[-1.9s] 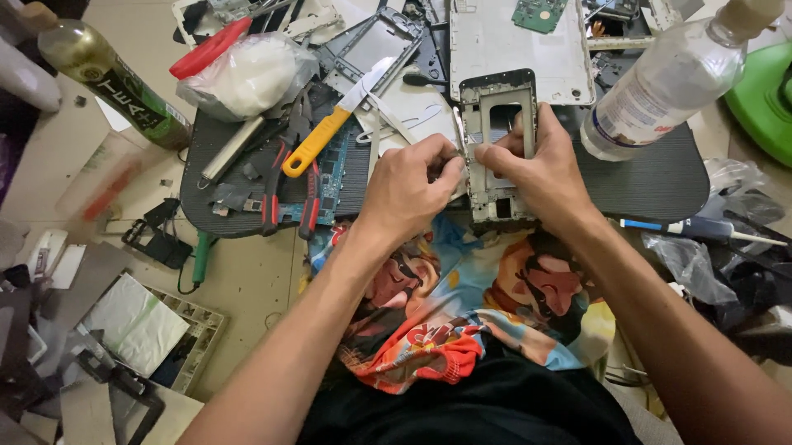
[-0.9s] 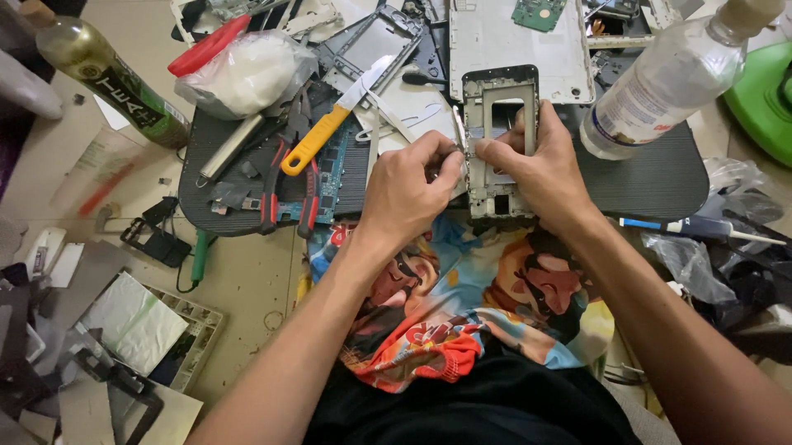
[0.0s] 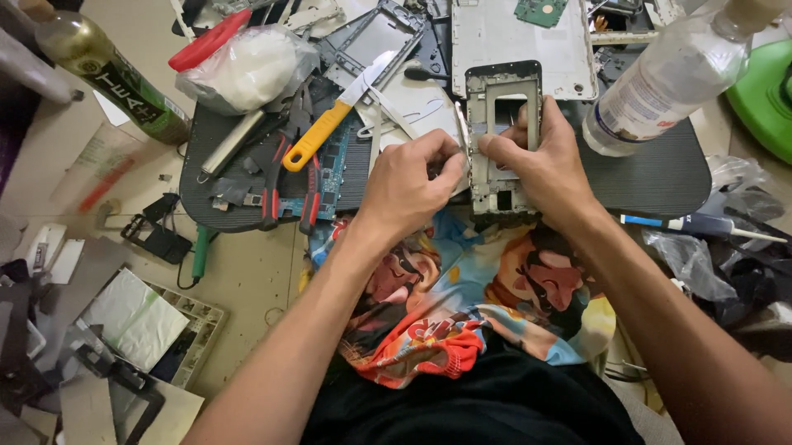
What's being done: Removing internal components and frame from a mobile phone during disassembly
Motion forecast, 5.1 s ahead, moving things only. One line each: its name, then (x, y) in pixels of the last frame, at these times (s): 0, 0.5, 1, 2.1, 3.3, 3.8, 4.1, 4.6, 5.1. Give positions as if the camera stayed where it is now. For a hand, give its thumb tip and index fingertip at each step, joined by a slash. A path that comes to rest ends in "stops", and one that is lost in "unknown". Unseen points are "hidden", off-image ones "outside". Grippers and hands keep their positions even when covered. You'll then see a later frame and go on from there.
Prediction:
right hand: (485, 140)/(520, 123) (484, 141)/(518, 124) (482, 145)/(515, 127) (484, 144)/(516, 127) (485, 128)/(509, 99) (484, 133)/(498, 101) (489, 136)/(503, 103) stops

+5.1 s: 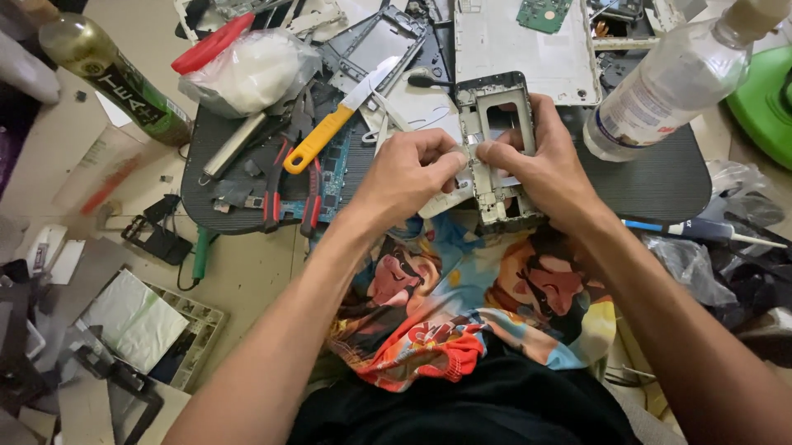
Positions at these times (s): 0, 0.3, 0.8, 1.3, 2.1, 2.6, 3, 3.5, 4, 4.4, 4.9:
left hand: (459, 161)/(465, 173) (461, 157)/(462, 169) (458, 156)/(459, 171) (459, 156)/(459, 172) (459, 153)/(465, 166) (455, 150)/(456, 166) (459, 147)/(458, 157) (460, 151)/(457, 160) (461, 154)/(459, 164) (457, 153)/(455, 163) (456, 151)/(453, 159)

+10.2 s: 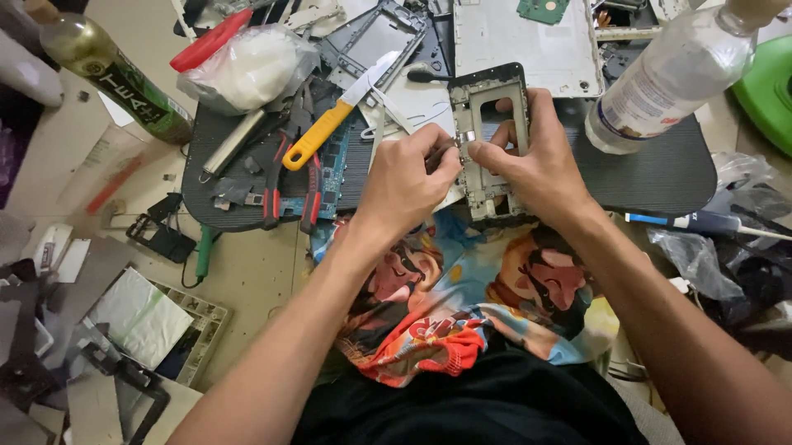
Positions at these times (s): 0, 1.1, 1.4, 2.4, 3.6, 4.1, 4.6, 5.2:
left hand: (456, 149)/(452, 159) (456, 152)/(453, 161) (454, 151)/(450, 159) (459, 154)/(455, 163) (454, 137)/(463, 145) (463, 141)/(459, 158) (452, 132)/(457, 147) (454, 132)/(457, 148)

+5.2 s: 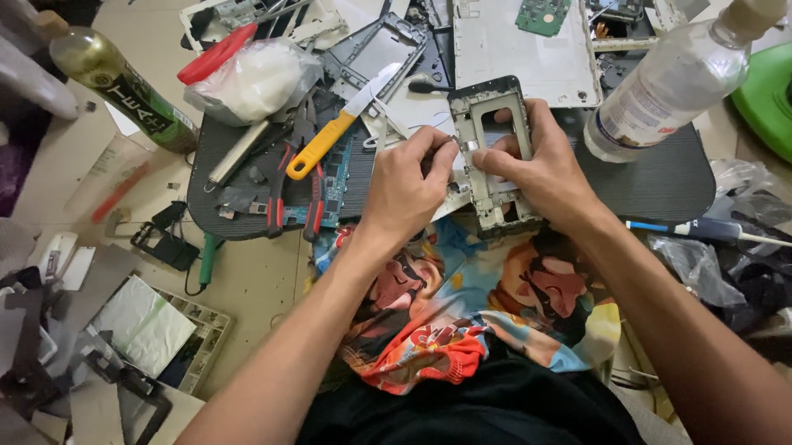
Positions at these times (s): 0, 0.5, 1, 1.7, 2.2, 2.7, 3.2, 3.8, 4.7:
left hand: (453, 143)/(456, 158) (455, 144)/(460, 158) (454, 146)/(463, 158) (451, 150)/(456, 161) (451, 149)/(456, 160) (456, 153)/(457, 163) (455, 155)/(453, 169) (455, 153)/(456, 163) (454, 156)/(445, 172)

